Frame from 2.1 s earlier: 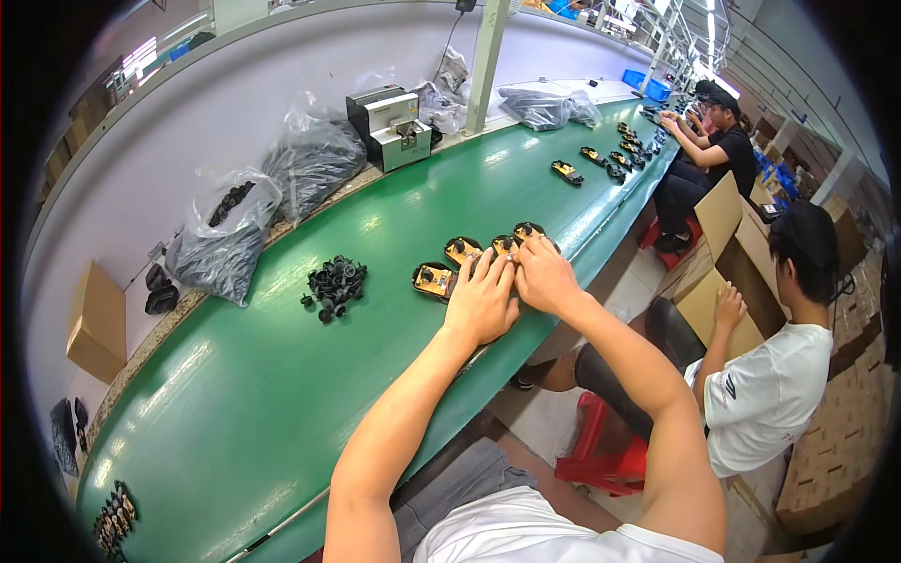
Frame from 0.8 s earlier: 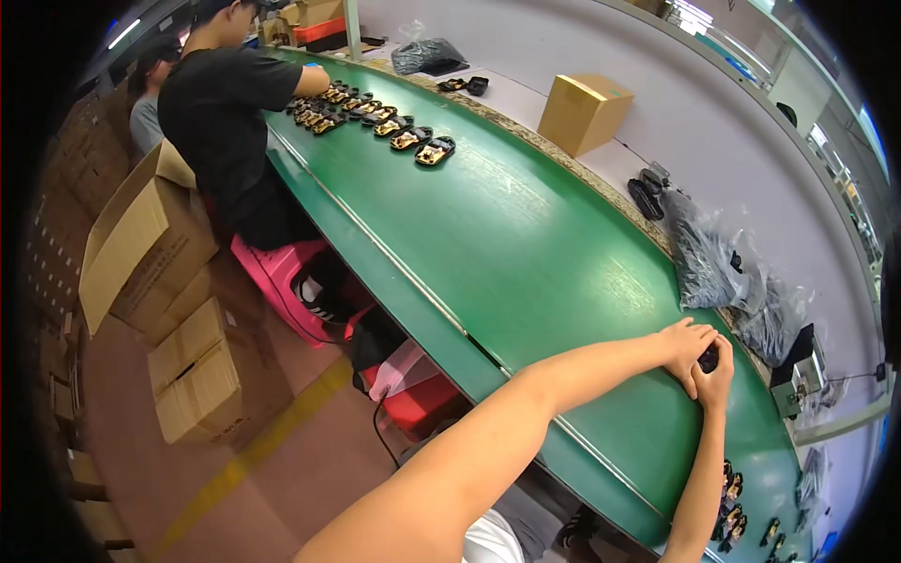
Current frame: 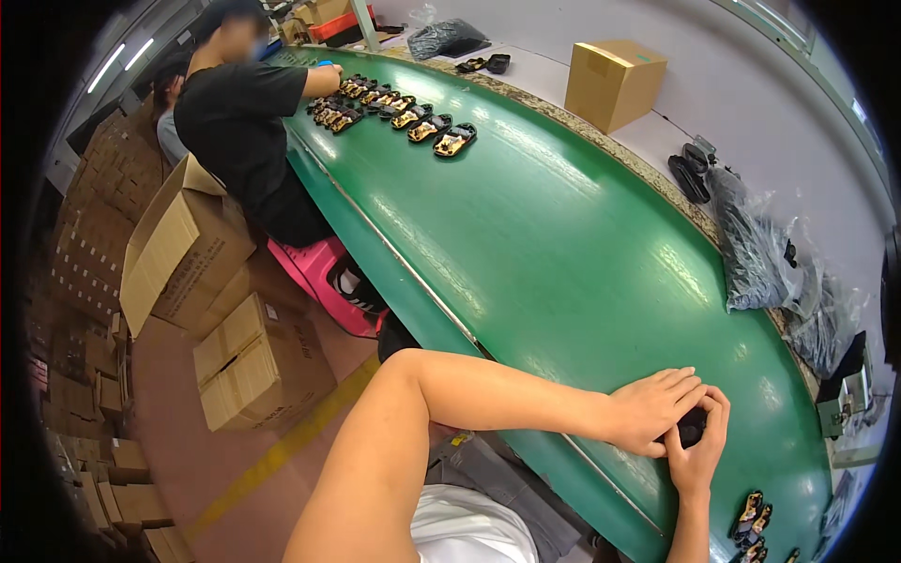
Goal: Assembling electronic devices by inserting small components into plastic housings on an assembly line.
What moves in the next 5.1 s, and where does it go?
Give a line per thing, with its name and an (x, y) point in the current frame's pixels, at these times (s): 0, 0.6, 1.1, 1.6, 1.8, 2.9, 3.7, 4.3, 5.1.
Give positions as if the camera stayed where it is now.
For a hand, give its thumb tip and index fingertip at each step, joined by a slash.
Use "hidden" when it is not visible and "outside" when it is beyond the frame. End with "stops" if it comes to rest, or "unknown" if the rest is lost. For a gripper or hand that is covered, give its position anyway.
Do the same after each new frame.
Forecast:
left hand: (660, 447)/(700, 387) (664, 447)/(699, 390) (662, 447)/(698, 393) (662, 447)/(698, 395) (661, 448)/(698, 397) (663, 417)/(682, 402) (666, 421)/(683, 406) (668, 419)/(688, 405) (666, 430)/(688, 420)

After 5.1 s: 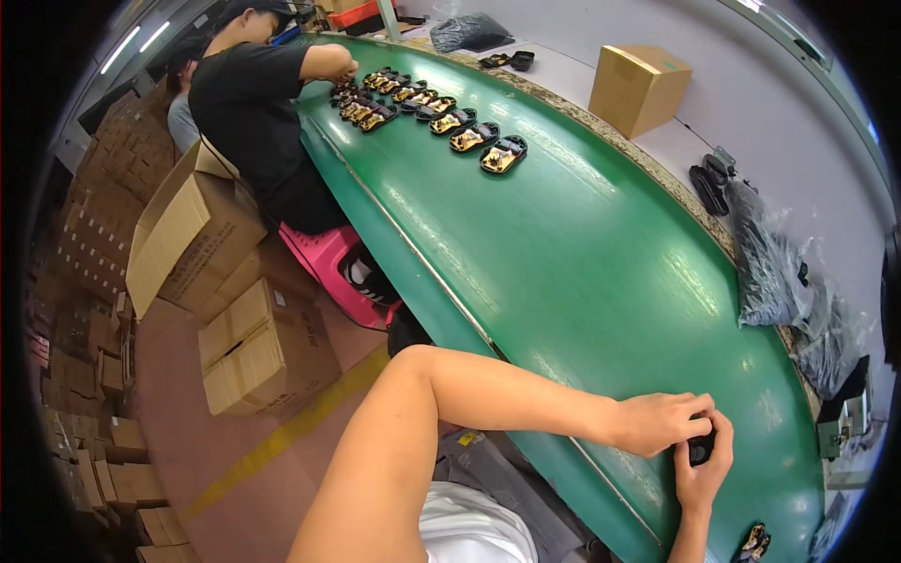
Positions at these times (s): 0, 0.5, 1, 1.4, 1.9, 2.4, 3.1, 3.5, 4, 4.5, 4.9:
small black plastic wheel: hidden hidden hidden hidden hidden hidden (673, 433) (671, 431) (680, 401) (674, 373) hidden
left hand: (673, 439)/(695, 431) (675, 442)/(694, 434) (679, 439)/(695, 431) (678, 444)/(689, 438) (680, 435)/(693, 428) (682, 452)/(693, 437) (661, 429)/(671, 428) (665, 420)/(672, 418) (678, 394)/(674, 390) (675, 367)/(666, 361) (669, 349)/(682, 341)
right hand: (684, 440)/(706, 417) (683, 443)/(696, 430) (689, 440)/(706, 423) (692, 446)/(701, 432) (689, 448)/(697, 440) (688, 450)/(698, 444) (673, 442)/(685, 432) (669, 440)/(683, 432) (674, 440)/(685, 434) (685, 436)/(693, 432) (690, 434)/(706, 427)

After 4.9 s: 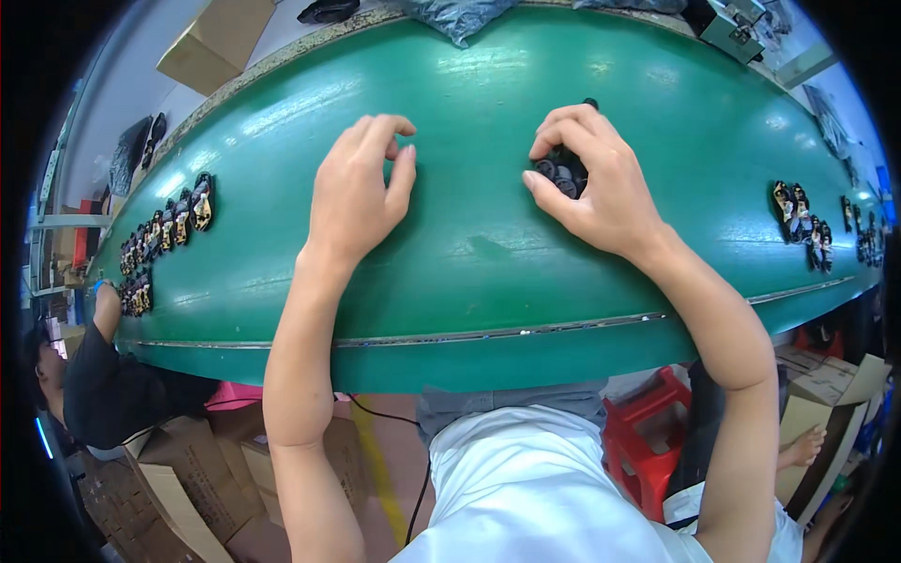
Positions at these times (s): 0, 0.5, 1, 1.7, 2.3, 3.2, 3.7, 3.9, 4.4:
pile of small black plastic wheels: (563, 173) (567, 178) (567, 178) (520, 158) (514, 179) (511, 193) (494, 190) (496, 192) (487, 194)
left hand: (403, 152)/(404, 132) (483, 204)/(464, 122) (499, 228)/(477, 138) (530, 240)/(496, 136) (467, 201)/(463, 151) (451, 201)/(460, 160) (424, 192)/(412, 191) (435, 197)/(433, 180) (436, 213)/(441, 191)
right hand: (532, 183)/(542, 157) (552, 29)/(564, 2) (528, 96)/(515, 87) (512, 182)/(487, 121) (510, 210)/(502, 134) (499, 218)/(486, 153) (478, 215)/(476, 169) (478, 214)/(472, 159) (471, 215)/(464, 170)

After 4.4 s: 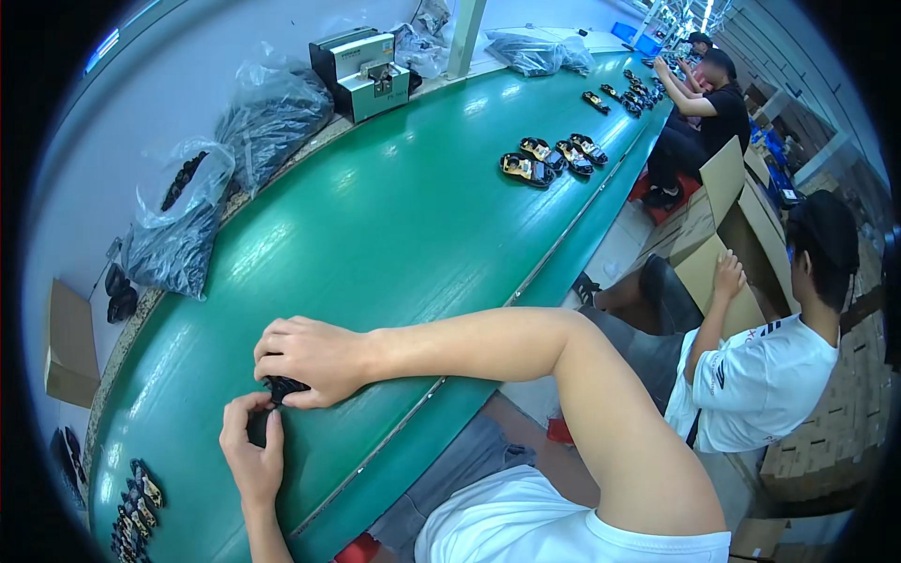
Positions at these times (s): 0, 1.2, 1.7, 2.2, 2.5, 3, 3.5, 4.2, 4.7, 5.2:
pile of small black plastic wheels: (286, 386) (287, 387) (287, 386) (283, 388) (284, 389) (285, 388) (284, 390) (283, 390) (293, 386) (305, 375)
right hand: (293, 402)/(265, 378) (290, 408)/(275, 388) (290, 402)/(275, 384) (286, 406)/(279, 391) (285, 409)/(278, 393) (285, 405)/(278, 392) (286, 407)/(280, 396) (287, 404)/(272, 391) (294, 404)/(278, 390) (301, 395)/(281, 376)

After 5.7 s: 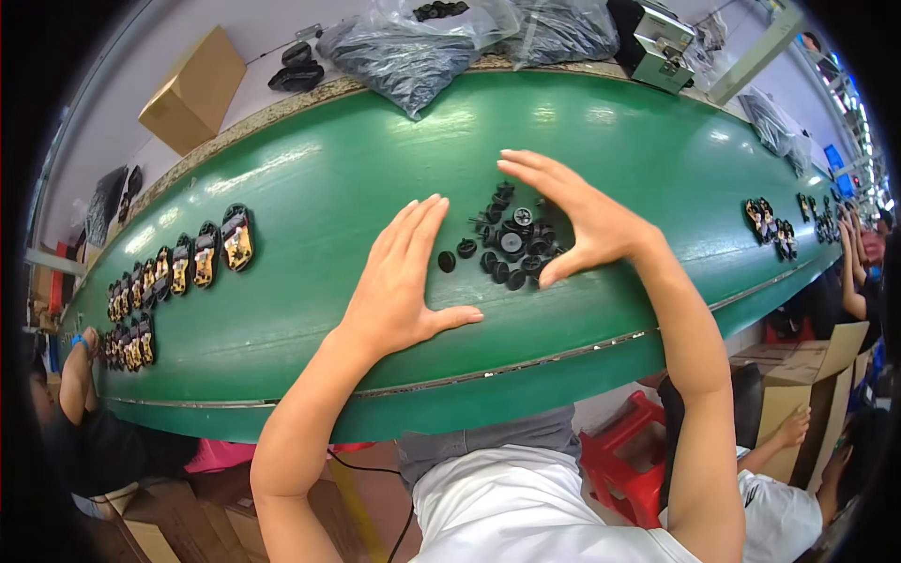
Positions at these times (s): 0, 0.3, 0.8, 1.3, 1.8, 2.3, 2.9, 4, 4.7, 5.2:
pile of small black plastic wheels: (514, 242) (494, 255) (501, 251) (508, 244) (505, 240) (506, 242) (513, 234) (522, 239) stops
left hand: (470, 306)/(443, 202) (492, 311)/(457, 202) (498, 305)/(461, 201) (500, 296)/(464, 197) (495, 286)/(463, 205) (485, 283)/(461, 214) (484, 277)/(474, 237) (481, 290)/(473, 260) (484, 294)/(477, 268) (467, 309)/(466, 275)
right hand: (540, 289)/(505, 164) (501, 313)/(469, 202) (505, 306)/(472, 200) (505, 297)/(476, 196) (504, 280)/(477, 202) (499, 269)/(475, 210) (507, 240)/(482, 203) (509, 235)/(492, 211) (513, 214)/(503, 205) (532, 278)/(500, 182)

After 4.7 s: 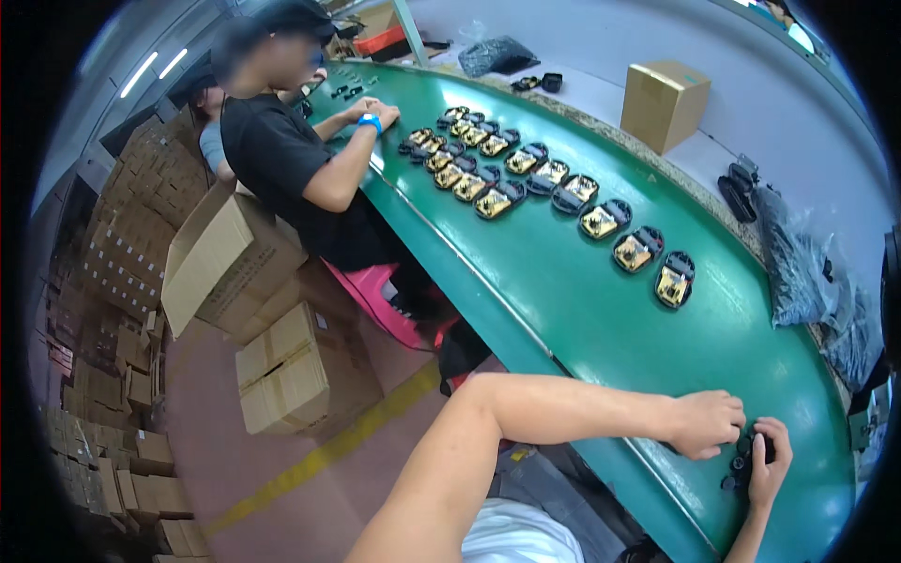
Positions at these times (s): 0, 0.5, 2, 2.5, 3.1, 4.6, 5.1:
pile of small black plastic wheels: (749, 456) (754, 454) (728, 426) (744, 433) (742, 429) (744, 437) (715, 436)
left hand: (708, 456)/(721, 441) (699, 455)/(720, 440) (708, 416)/(723, 412) (725, 431)/(737, 419) (720, 433)/(731, 417) (721, 396)/(734, 387) (722, 383)/(733, 373)
right hand: (761, 437)/(762, 427) (743, 477)/(774, 416) (709, 430)/(738, 397) (727, 434)/(747, 403) (732, 434)/(744, 407) (722, 446)/(758, 400) (697, 445)/(714, 411)

